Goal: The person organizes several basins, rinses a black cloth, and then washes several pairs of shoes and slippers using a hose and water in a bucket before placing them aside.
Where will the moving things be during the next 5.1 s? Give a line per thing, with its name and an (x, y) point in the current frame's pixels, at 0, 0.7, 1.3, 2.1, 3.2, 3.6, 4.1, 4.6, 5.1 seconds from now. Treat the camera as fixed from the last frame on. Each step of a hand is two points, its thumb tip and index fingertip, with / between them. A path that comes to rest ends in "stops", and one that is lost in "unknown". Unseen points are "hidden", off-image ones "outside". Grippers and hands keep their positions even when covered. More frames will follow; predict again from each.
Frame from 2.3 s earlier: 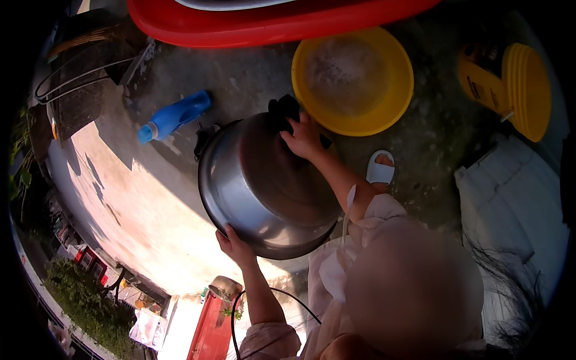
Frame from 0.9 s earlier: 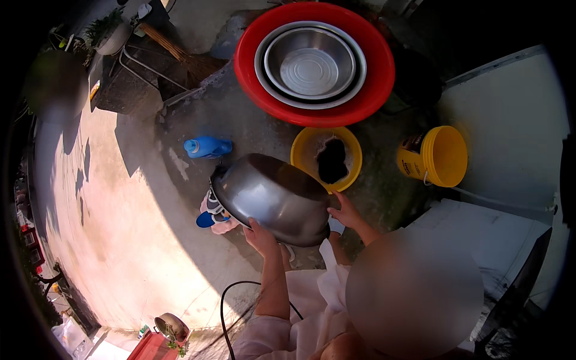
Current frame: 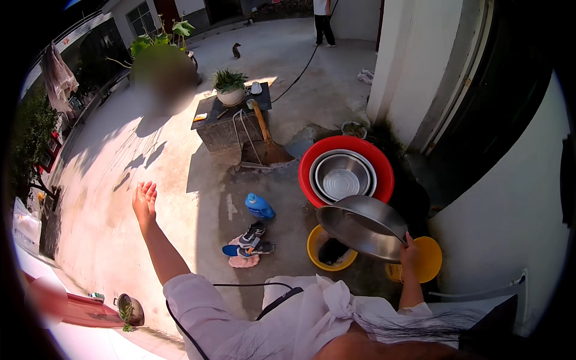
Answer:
large steel basin: (363, 228) (387, 224) (392, 262) (389, 221) hidden hidden hidden hidden hidden
nested pair of steel basins: (343, 177) (343, 177) (344, 184) (334, 157) (341, 179) stops
yellow plastic basin: (330, 249) (330, 249) (330, 249) (330, 249) (330, 249) (330, 249) (330, 249) (343, 243) (332, 251)
black cloth: (332, 251) (332, 251) (332, 251) (332, 251) (332, 251) (332, 251) (331, 246) (331, 243) (346, 237)
left hand: (140, 188)/(145, 187) (224, 212)/(221, 214) (313, 199)/(307, 200) (298, 181)/(299, 181) (313, 191)/(311, 191) (321, 208)/(323, 202) (318, 253)/(314, 255) (321, 245)/(320, 242) (303, 239)/(302, 237)
right hand: (403, 244)/(407, 233) (405, 261)/(405, 265) (381, 299)/(382, 300) (390, 253)/(392, 258) (366, 226)/(363, 228) (339, 269)/(339, 270) (329, 252)/(335, 252) (331, 252)/(339, 246) (348, 246)/(346, 241)

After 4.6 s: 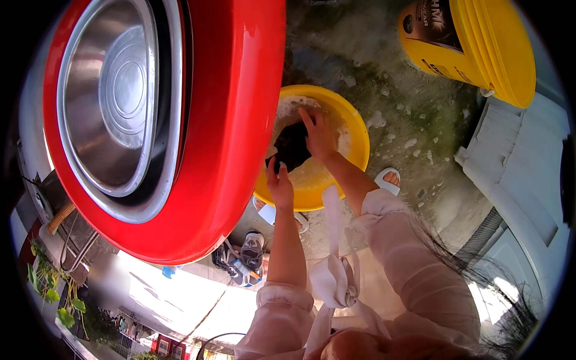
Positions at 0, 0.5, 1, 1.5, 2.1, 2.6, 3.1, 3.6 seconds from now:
yellow plastic basin: (313, 148) (315, 161) (350, 143) (331, 142) (336, 147) (358, 140) (493, 139) hidden
black cloth: (291, 147) (297, 114) (316, 177) (340, 142) (316, 179) (371, 185) hidden hidden
left hand: (284, 169)/(275, 160) (255, 179)/(250, 177) (290, 191)/(297, 190) (286, 178)/(281, 178) (302, 190)/(294, 178) (351, 210)/(347, 205) (391, 132)/(385, 140) (405, 61)/(383, 54)
right hand: (309, 141)/(303, 118) (320, 107)/(305, 102) (295, 186)/(305, 176) (348, 154)/(346, 142) (325, 204)/(326, 194) (383, 203)/(384, 185) (542, 136)/(542, 106) (551, 113)/(540, 105)

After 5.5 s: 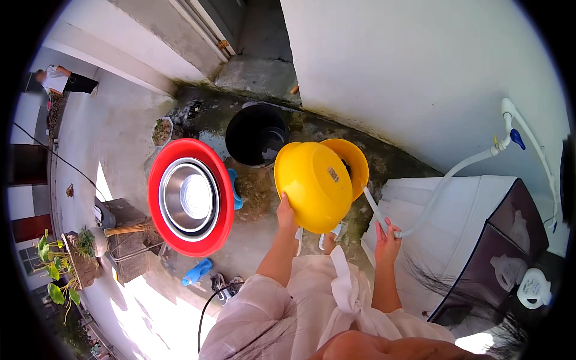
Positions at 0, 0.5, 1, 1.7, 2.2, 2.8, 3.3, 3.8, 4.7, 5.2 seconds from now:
yellow plastic basin: (313, 186) (343, 170) (339, 176) (324, 157) (306, 165) (304, 178) (284, 160) (196, 187) (190, 199) (190, 199)
white corrugated hose: (430, 205) (448, 250) (451, 258) (437, 225) (429, 203) (425, 216) (431, 205) (410, 204) (421, 183) (421, 183)
blue tap handle: (517, 139) (517, 139) (517, 139) (517, 139) (517, 139) (517, 139) (517, 139) (517, 139) (517, 139) (530, 147)
left hand: (283, 192)/(295, 190) (327, 169)/(334, 169) (323, 174)/(327, 171) (335, 213)/(334, 210) (309, 219)/(310, 216) (318, 208)/(313, 206) (241, 187)/(254, 183) (190, 201)/(188, 206) (334, 204)/(329, 194) (296, 203)/(290, 201)
right hand: (391, 219)/(392, 218) (408, 265)/(409, 263) (413, 270)/(415, 267) (409, 242)/(407, 237) (383, 215)/(382, 213) (424, 224)/(417, 221) (401, 207)/(401, 202) (386, 200)/(387, 196) (376, 205)/(384, 205) (527, 150)/(534, 135)

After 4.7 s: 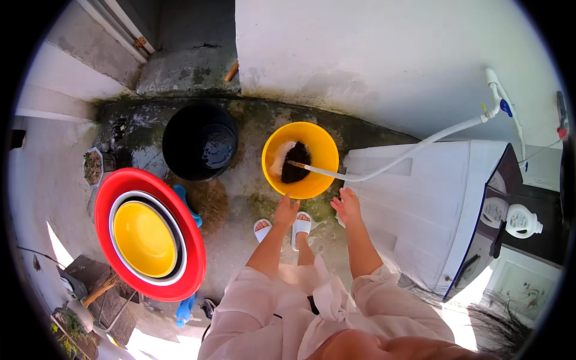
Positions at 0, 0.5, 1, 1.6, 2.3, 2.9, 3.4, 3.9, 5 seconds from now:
black cloth: (296, 163) (296, 163) (296, 163) (296, 163) (270, 211) (258, 192) (257, 232) (254, 207) (250, 208)
yellow bucket: (300, 160) (300, 160) (284, 172) (271, 187) (262, 213) (262, 213) (263, 208) (257, 210) (248, 212)
white corrugated hose: (392, 165) (392, 165) (392, 165) (369, 166) (377, 137) stops
blue tap handle: (506, 108) (495, 98) hidden hidden hidden hidden hidden hidden hidden
white cloth: (279, 157) (279, 157) (279, 157) (279, 157) (279, 157) (279, 157) (279, 157) (279, 157) (259, 205)
left hand: (294, 202)/(283, 192) (252, 214)/(243, 214) (271, 189)/(259, 185) (263, 224)/(255, 219) (256, 229)/(253, 226) (243, 247)/(232, 244) (229, 221)/(221, 216) (227, 226)/(220, 220) (233, 229)/(226, 223)
right hand: (343, 189)/(349, 184) (491, 101)/(497, 87) (400, 118)/(386, 97) (359, 170)/(360, 163) (252, 203)/(250, 198) (255, 204)/(252, 200) (245, 227)/(241, 220) (259, 202)/(263, 194) (259, 212)/(259, 205)

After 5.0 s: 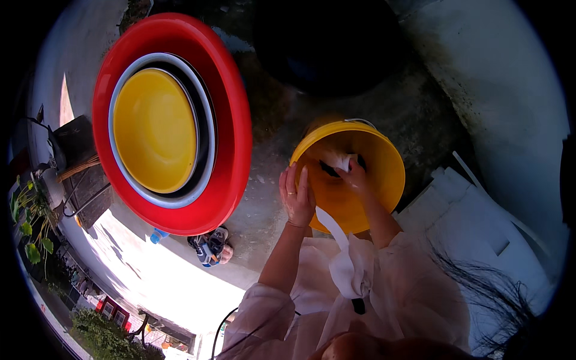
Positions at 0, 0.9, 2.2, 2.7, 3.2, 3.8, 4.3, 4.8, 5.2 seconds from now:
white cloth: (340, 160) hidden hidden (345, 178) (353, 140) (359, 154) (364, 168) (353, 134) (376, 176)
left hand: (307, 181)/(305, 167) (329, 164)/(320, 158) (337, 163)/(327, 157) (333, 164)/(340, 161) (322, 148)/(307, 140) (340, 136)/(335, 126) (341, 164)/(345, 160) (334, 149)/(326, 138) (340, 145)/(331, 136)
right hand: (338, 169)/(342, 161) (332, 138)/(331, 129) (332, 137)/(334, 129) (345, 186)/(345, 171) (353, 141)/(356, 132) (342, 132)/(345, 127) (351, 163)/(352, 152) (350, 138)/(351, 132) (342, 132)/(343, 129)

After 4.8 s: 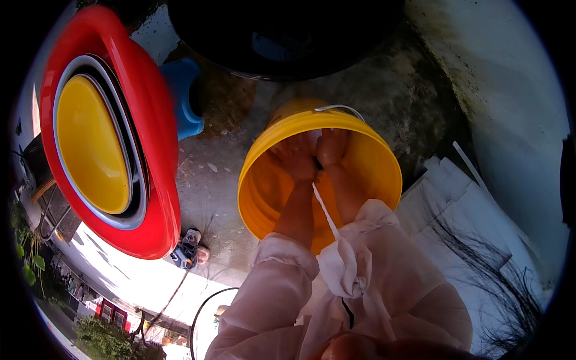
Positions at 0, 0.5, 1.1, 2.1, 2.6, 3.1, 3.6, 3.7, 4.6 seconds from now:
black cloth: (313, 156) (313, 156) (313, 156) (313, 156) (313, 156) (313, 156) (313, 156) (313, 156) (323, 144)
white cloth: (314, 139) (332, 167) (369, 235) (387, 267) outside (372, 275) (191, 243) (107, 236) (81, 163)
left hand: (304, 141)/(292, 129) (312, 135)/(302, 124) (337, 228)/(346, 212) (383, 286)/(368, 250) outside/(407, 343) (386, 282)/(373, 254) (224, 258)/(190, 231) (141, 238)/(114, 225) (219, 238)/(220, 227)
right hand: (324, 126)/(325, 119) (315, 118)/(316, 114) (422, 226)/(418, 206) (416, 239)/(390, 192) outside (360, 236)/(360, 224) (357, 216)/(344, 197) (345, 198)/(342, 189) (321, 127)/(324, 119)

